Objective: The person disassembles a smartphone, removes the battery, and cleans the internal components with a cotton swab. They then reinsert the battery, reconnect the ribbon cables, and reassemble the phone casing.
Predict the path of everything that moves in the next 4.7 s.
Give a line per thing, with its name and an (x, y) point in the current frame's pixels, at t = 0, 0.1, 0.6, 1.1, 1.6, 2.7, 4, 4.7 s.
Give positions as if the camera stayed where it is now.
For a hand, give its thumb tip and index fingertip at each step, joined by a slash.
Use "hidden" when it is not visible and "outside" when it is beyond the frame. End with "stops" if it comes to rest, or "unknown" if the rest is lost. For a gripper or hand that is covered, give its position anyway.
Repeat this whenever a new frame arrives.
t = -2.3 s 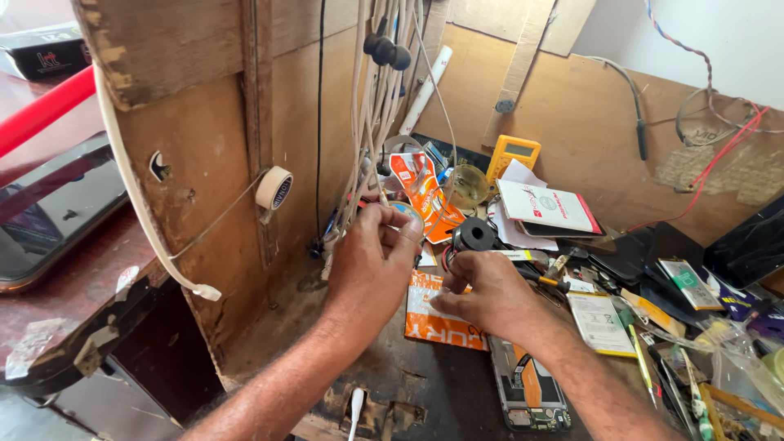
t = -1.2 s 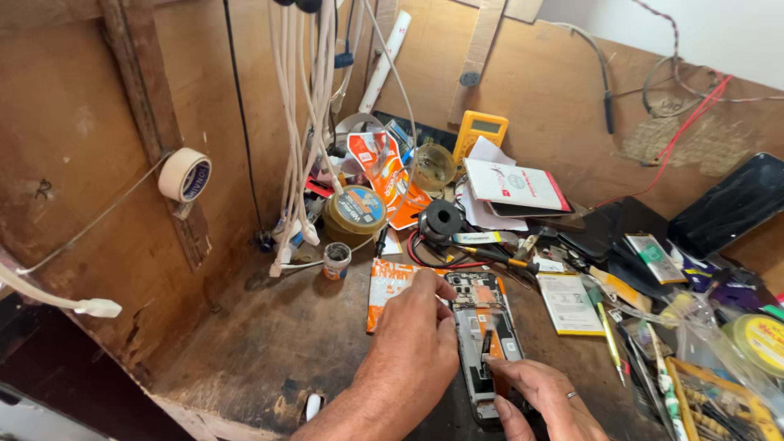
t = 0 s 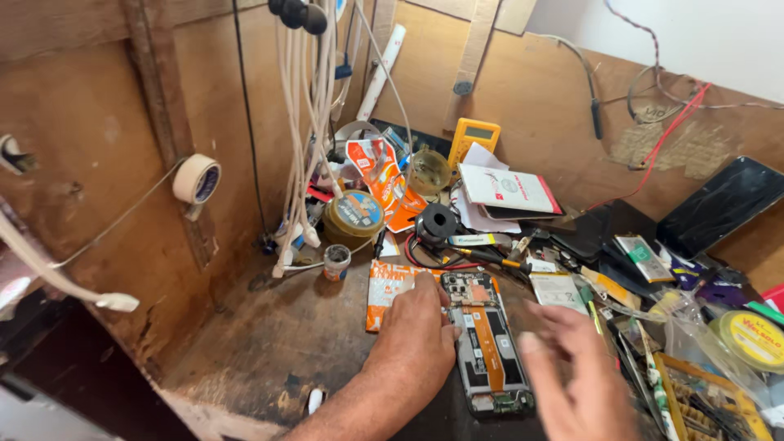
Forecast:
opened realme smartphone: (486, 344) (487, 346) (492, 345) (511, 337) (513, 341) (491, 339) stops
left hand: (451, 326)/(439, 302) (453, 317)/(441, 300) (447, 301)/(433, 288) (506, 332)/(499, 305) (511, 360)/(499, 314) (482, 306)/(482, 277) stops
right hand: (525, 346)/(542, 319) (511, 366)/(542, 331) (472, 380)/(538, 344) (479, 370)/(558, 348) (483, 378)/(558, 350) (517, 330)/(536, 299) (510, 334)/(503, 298) (517, 338)/(493, 303)

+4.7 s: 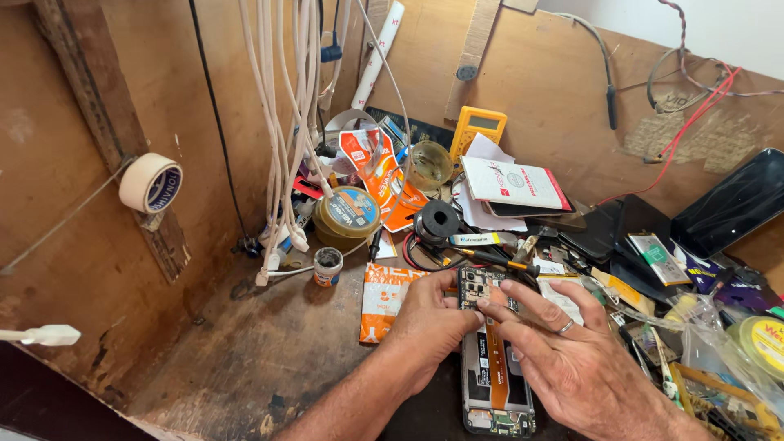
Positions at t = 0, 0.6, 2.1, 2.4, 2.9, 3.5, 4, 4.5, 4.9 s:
opened realme smartphone: (495, 352) (495, 353) (492, 363) (499, 363) (500, 367) (504, 330) (493, 298) (482, 301) (486, 298)
white phone battery with yellow edges: (565, 298) (565, 298) (565, 298) (565, 298) (565, 298) (574, 308) (595, 309) (529, 309) (515, 312)
left hand: (480, 320)/(486, 290) (483, 317)/(490, 293) (463, 291)/(474, 299) (489, 309)/(495, 310) (488, 316)/(495, 311) (477, 292)/(491, 280) (442, 247)/(499, 246) (451, 253)/(497, 252) (450, 255)/(496, 254)
right hand: (523, 355)/(496, 318) (524, 350)/(520, 322) (514, 363)/(513, 329) (572, 352)/(570, 318) (615, 343)/(625, 316) (549, 325)/(610, 326) (609, 316)/(635, 301) (562, 326)/(561, 309) (547, 323)/(545, 316)

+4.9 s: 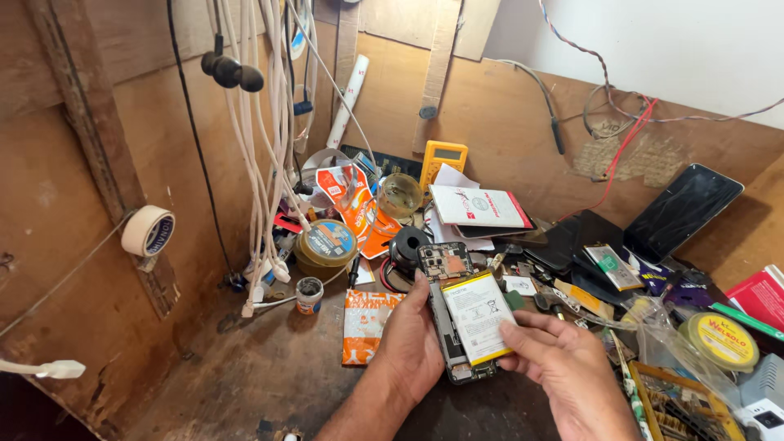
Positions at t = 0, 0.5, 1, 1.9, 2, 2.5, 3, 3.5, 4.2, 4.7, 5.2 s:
opened realme smartphone: (453, 309) (459, 311) (460, 311) (454, 313) (445, 314) (457, 316) (455, 314) (452, 313) (462, 320) (466, 327) (469, 332)
white phone battery with yellow edges: (480, 318) (467, 315) (468, 313) (471, 315) (475, 313) (467, 318) (458, 316) (455, 316) (463, 329) (468, 335) (470, 341)
left hand: (418, 272)/(459, 268) (417, 274)/(456, 269) (415, 273)/(452, 267) (414, 275)/(454, 266) (414, 273)/(455, 266) (416, 276)/(456, 270) (412, 277)/(456, 274) (407, 277)/(459, 273) (473, 308)/(466, 281) (476, 315)/(470, 291) (478, 317)/(474, 286)
right hand: (508, 326)/(509, 320) (488, 320)/(493, 319) (490, 314)/(493, 317) (497, 319)/(501, 323) (501, 317)/(505, 322) (493, 319)/(495, 324) (484, 317)/(487, 318) (478, 320)/(480, 323) (493, 320)/(505, 320) (493, 294)/(496, 290) (486, 293)/(496, 291)

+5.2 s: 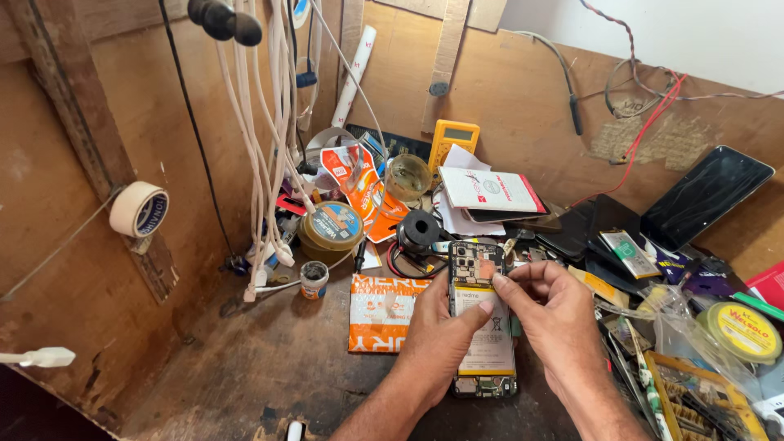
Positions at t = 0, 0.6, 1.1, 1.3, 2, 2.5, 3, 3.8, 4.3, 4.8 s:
opened realme smartphone: (481, 320) (482, 319) (482, 318) (482, 317) (483, 330) (481, 332) (482, 332) (483, 336) (483, 322) (479, 297)
white phone battery with yellow edges: (484, 331) (483, 331) (485, 331) (484, 330) (487, 345) (485, 345) (486, 345) (486, 348) (487, 334) hidden
left hand: (492, 305)/(488, 272) (490, 303)/(487, 272) (489, 304)/(485, 276) (488, 298)/(487, 278) (485, 291)/(484, 279) (482, 293)/(481, 278) (481, 304)/(486, 277) (482, 307)/(484, 278) (474, 294)/(474, 270) (420, 243)/(455, 239)
right hand: (500, 279)/(509, 277) (497, 280)/(510, 281) (500, 279)/(511, 279) (507, 279)/(514, 276) (493, 287)/(509, 283) (495, 288)/(511, 281) (496, 287)/(516, 280) (498, 293)/(520, 286) (516, 325)/(539, 300) (505, 365)/(514, 309)

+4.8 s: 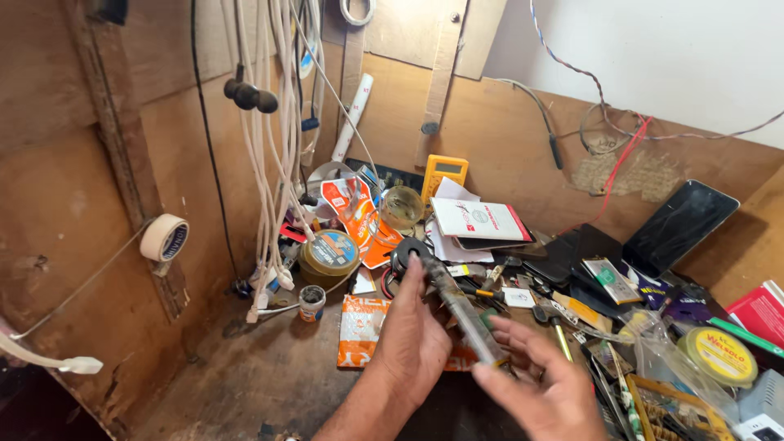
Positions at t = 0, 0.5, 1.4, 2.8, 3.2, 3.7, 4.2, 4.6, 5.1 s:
opened realme smartphone: (463, 312) (495, 306) (484, 312) (475, 314) stops
left hand: (411, 263)/(442, 261) (422, 256)/(448, 265) (451, 239)/(451, 240) (445, 245)/(440, 246) stops
right hand: (487, 374)/(496, 324) (552, 338)/(513, 313) (538, 344)/(500, 328) (502, 297)/(491, 294) (483, 293)/(480, 291) stops

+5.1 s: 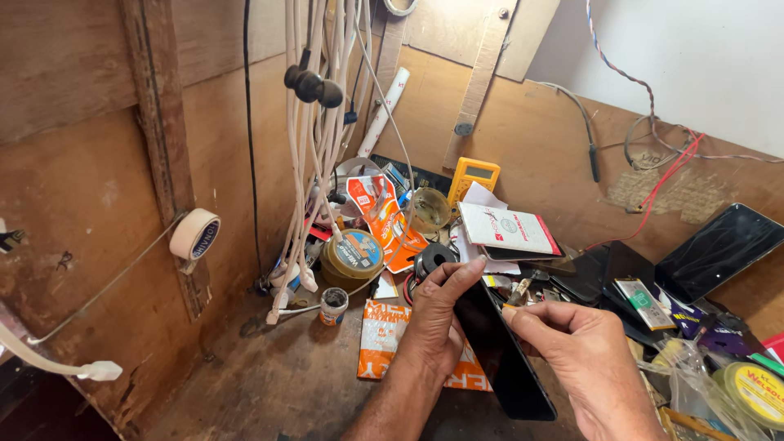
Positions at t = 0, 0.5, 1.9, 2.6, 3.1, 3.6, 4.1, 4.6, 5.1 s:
opened realme smartphone: (503, 348) (503, 348) (502, 347) (501, 347) (502, 349) (501, 350) (502, 348) (522, 340) (527, 357)
left hand: (475, 265)/(469, 268) (476, 264)/(468, 266) (474, 265)/(466, 268) (473, 265)/(465, 269) (474, 265)/(468, 268) (475, 267)/(469, 269) (481, 268)/(474, 272) (448, 234)/(492, 264) (456, 264)/(489, 288)
right hand: (513, 317)/(507, 320) (512, 316)/(507, 320) (512, 315)/(507, 318) (510, 317)/(505, 320) (509, 316)/(504, 324) (510, 318)/(503, 326) (539, 357)/(526, 342) (570, 350)/(544, 354) (586, 359)/(560, 349)

